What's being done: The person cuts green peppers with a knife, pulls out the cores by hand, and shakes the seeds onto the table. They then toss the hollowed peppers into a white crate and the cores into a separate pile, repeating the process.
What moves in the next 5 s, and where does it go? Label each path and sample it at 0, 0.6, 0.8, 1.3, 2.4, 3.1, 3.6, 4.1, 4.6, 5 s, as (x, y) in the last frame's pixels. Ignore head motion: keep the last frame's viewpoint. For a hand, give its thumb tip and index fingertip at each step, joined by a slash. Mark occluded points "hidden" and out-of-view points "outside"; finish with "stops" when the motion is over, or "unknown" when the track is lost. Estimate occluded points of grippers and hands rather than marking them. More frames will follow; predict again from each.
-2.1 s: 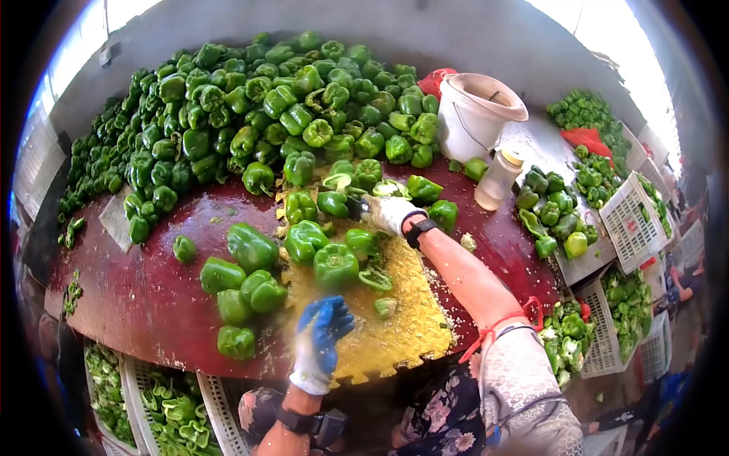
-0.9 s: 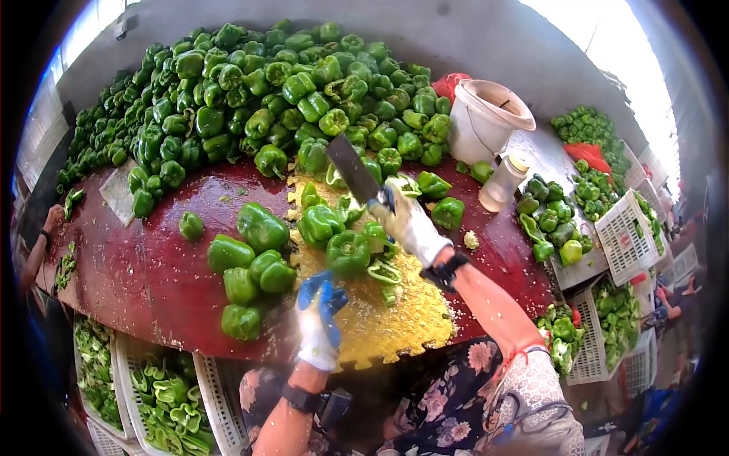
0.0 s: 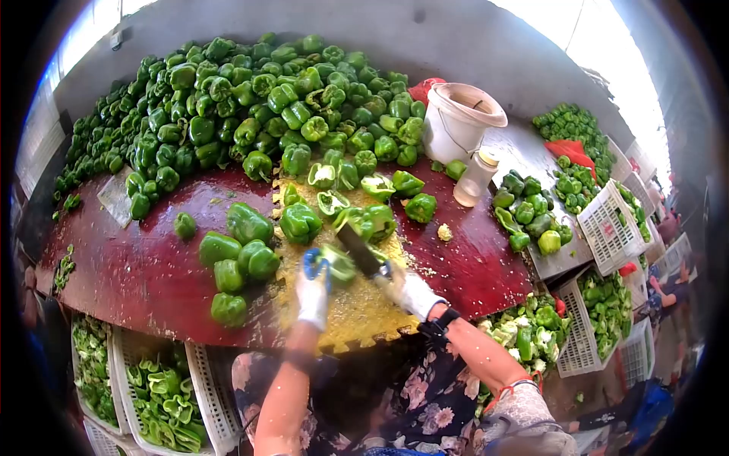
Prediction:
cleaver with wooden handle: (360, 250) (305, 222) (327, 225) (315, 240) (334, 239) (335, 249) (335, 251) (352, 290) (365, 296) (359, 298)
glossy green bell pepper: (300, 222) (293, 223) (277, 240) (297, 220) (303, 213) stops
lobed green bell pepper: (259, 260) (259, 260) (259, 260) (264, 255) (304, 281) (321, 261) stops
small green bell pepper: (229, 276) (229, 276) (229, 276) (229, 276) (226, 273) (266, 268) (270, 254) stops
squat green bell pepper: (229, 309) (229, 309) (229, 309) (229, 309) (242, 304) (299, 308) (325, 311) (330, 312) (351, 304) (341, 297)
left hand: (327, 260)/(316, 248) (237, 267)/(231, 260) (224, 270)/(222, 264) (279, 270)/(242, 236) (229, 278)/(209, 268) (279, 276)/(254, 262) (258, 272)/(259, 272) (316, 312)/(310, 309) (345, 316)/(336, 321) (340, 307)/(332, 312)
right hand: (378, 275)/(389, 259) (323, 243)/(324, 232) (334, 246)/(344, 241) (340, 263)/(345, 245) (354, 276)/(360, 265) (353, 276)/(365, 254) (353, 290)/(368, 268) (377, 330)/(388, 298) (388, 339)/(404, 304) (378, 329)/(387, 310)

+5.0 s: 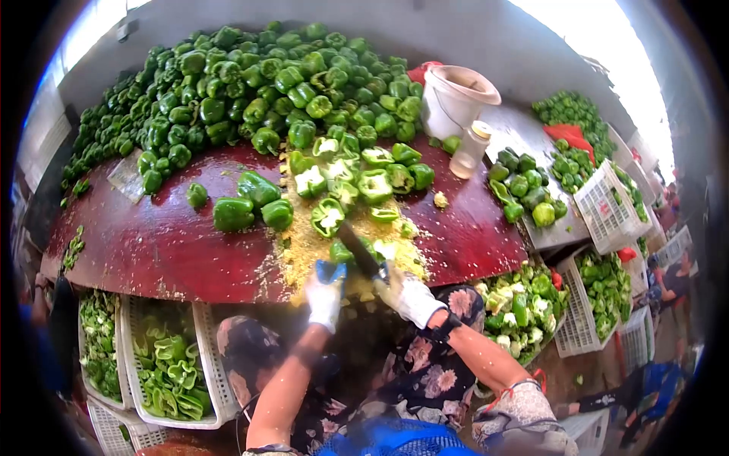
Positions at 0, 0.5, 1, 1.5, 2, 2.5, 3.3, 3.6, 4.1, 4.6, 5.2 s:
cleaver with wooden handle: (359, 251) (319, 259) (336, 221) (327, 214) (345, 220) (344, 219) (344, 209) (313, 242) (327, 232) (315, 235) (331, 220)
small green bell pepper: (277, 214) (277, 214) (279, 214) (323, 244) (336, 245) (336, 245) (336, 245) hidden hidden hidden hidden
squat green bell pepper: (343, 251) (327, 251) (350, 215) hidden hidden hidden hidden hidden hidden hidden hidden
large long green bell pepper: (259, 188) (259, 188) (259, 188) (259, 188) (259, 188) (267, 196) (306, 233) (304, 234) (323, 214) hidden hidden
blocky green bell pepper: (233, 213) (233, 213) (233, 213) (233, 213) (233, 213) (233, 213) (233, 213) (233, 213) (233, 213) (240, 224) (310, 260)
left hand: (342, 262)/(334, 267) (276, 213)/(250, 209) (297, 218)/(268, 202) (309, 254)/(288, 229) (321, 224)/(298, 204) (272, 171)/(244, 167) (262, 214)/(253, 208) (257, 223)/(243, 216) (307, 225)/(278, 217) (247, 212)/(224, 199) (309, 243)/(281, 242)
right hand: (377, 280)/(385, 263) (346, 283)/(354, 264) (357, 243)/(367, 228) (356, 249)/(363, 224) (360, 248)/(374, 230) (361, 246)/(373, 234) (357, 243)/(371, 223) (334, 249)/(329, 242) (346, 246)/(351, 233) (337, 263)/(344, 245) (348, 247)/(359, 233)

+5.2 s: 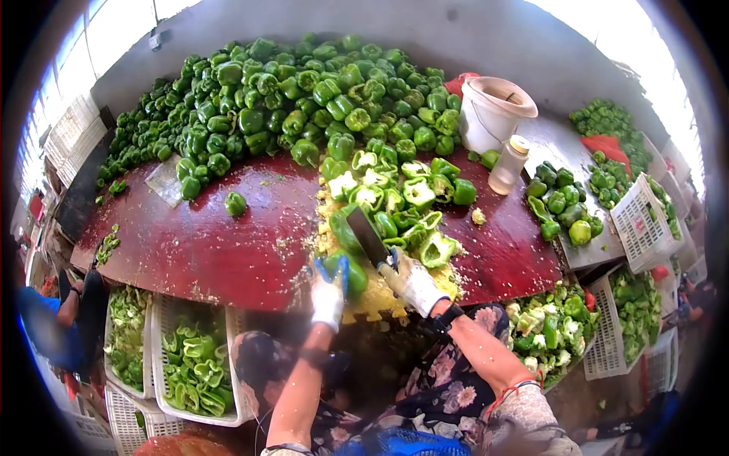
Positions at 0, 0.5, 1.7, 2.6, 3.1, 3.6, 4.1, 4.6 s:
cleaver with wooden handle: (368, 236) (361, 278) (486, 249) stops
green pepper half: hidden hidden (372, 262) (350, 281) (348, 293) (343, 275) (238, 289) hidden
left hand: (345, 258)/(317, 255) (281, 274)/(282, 270) (359, 267)/(331, 241) (344, 266)/(358, 252) (358, 289)/(361, 272) (322, 263)/(335, 244) (213, 284)/(226, 261) (313, 269)/(325, 263)
right hand: (383, 263)/(395, 249) (387, 297)/(379, 282) (441, 254)/(443, 244) (361, 303)/(358, 272) (362, 302)/(356, 276) (416, 254)/(425, 224) (389, 267)/(390, 246) (386, 279)/(381, 260)

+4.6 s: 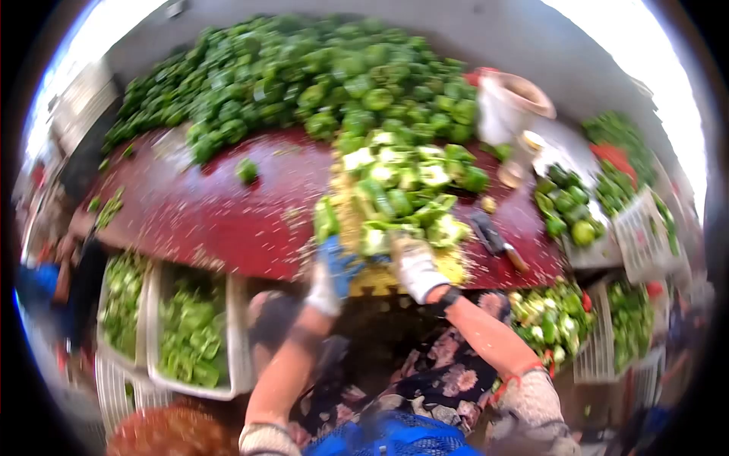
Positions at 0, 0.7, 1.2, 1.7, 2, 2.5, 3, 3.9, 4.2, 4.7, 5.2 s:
wide green pepper half: (380, 237) (353, 269) (354, 272) (344, 252) (338, 248) (212, 263) (204, 308) stops
small green pepper half: hidden (408, 233) (408, 233) (408, 233) (408, 233) (407, 233) (366, 261) (359, 269) (356, 268) (369, 230) (236, 292)
left hand: (326, 238)/(338, 234) (366, 269)/(362, 235) (369, 266)/(369, 248) (358, 245)/(350, 228) (352, 244)/(346, 214) (201, 260)/(226, 232) (348, 235)/(377, 237) (355, 253)/(366, 241) (345, 252)/(354, 248) (320, 243)/(336, 238) (303, 255)/(311, 250)
right hand: (397, 254)/(394, 235) (355, 280)/(353, 256) (355, 283)/(353, 260) (364, 260)/(370, 235) (391, 259)/(388, 238) (426, 239)/(423, 222) (393, 268)/(382, 251) (357, 270)/(356, 255) (382, 261)/(376, 241) (384, 241)/(382, 225) (329, 212)/(343, 191)

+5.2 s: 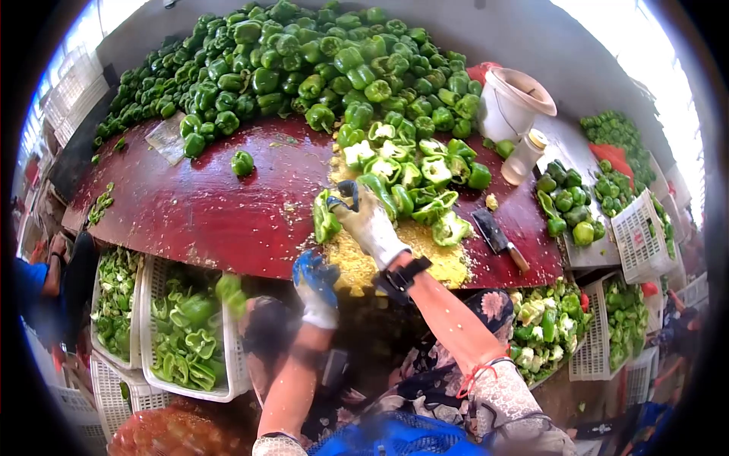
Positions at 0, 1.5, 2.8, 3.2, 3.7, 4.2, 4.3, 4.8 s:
narrow green pepper half: (326, 215) (334, 270) hidden hidden hidden hidden hidden hidden
long green pepper half: (377, 195) (377, 195) (359, 241) (346, 264) (348, 268) (332, 258) stops
left hand: (302, 254)/(310, 248) (323, 252)/(323, 235) (342, 241)/(350, 227) (331, 239)/(348, 236) (334, 241)/(341, 239) (324, 235)/(311, 229) (324, 234)/(312, 228) (313, 239)/(315, 234)
right hand: (330, 210)/(345, 187) (407, 240)/(408, 229) (354, 272)/(367, 234) (359, 295)/(353, 254) (362, 288)/(354, 250) (347, 277)/(348, 244) (340, 271)/(350, 238) (375, 208)/(386, 195)

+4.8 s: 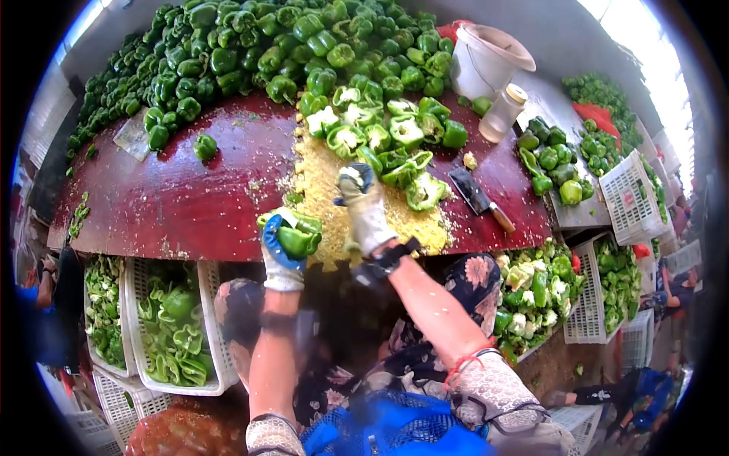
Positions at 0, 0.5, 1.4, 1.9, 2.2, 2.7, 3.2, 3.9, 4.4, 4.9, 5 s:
long green pepper half: (295, 236) (303, 217) (169, 262) hidden hidden hidden hidden hidden hidden hidden hidden
rounded green pepper half: (368, 160) (368, 160) (370, 164) (331, 201) (300, 219) (306, 212) (311, 210) (298, 208) (304, 204) (299, 219) (306, 224)
left hand: (276, 216)/(280, 210) (287, 211)/(284, 193) (157, 277)/(182, 228) (289, 198)/(307, 191) (280, 205)/(302, 196) (290, 211)/(306, 198) (312, 216)/(304, 203) (296, 215)/(298, 201) (299, 213)/(306, 200) (291, 225)/(304, 220) (297, 228)/(306, 223)
right hand: (339, 175)/(351, 160) (313, 256)/(323, 221) (387, 167)/(389, 153) (344, 201)/(331, 186) (313, 213)/(318, 185) (320, 215)/(320, 194) (329, 212)/(323, 191) (313, 218)/(317, 179) (318, 210)/(314, 183) (300, 225)/(293, 212) (307, 222)/(300, 206)

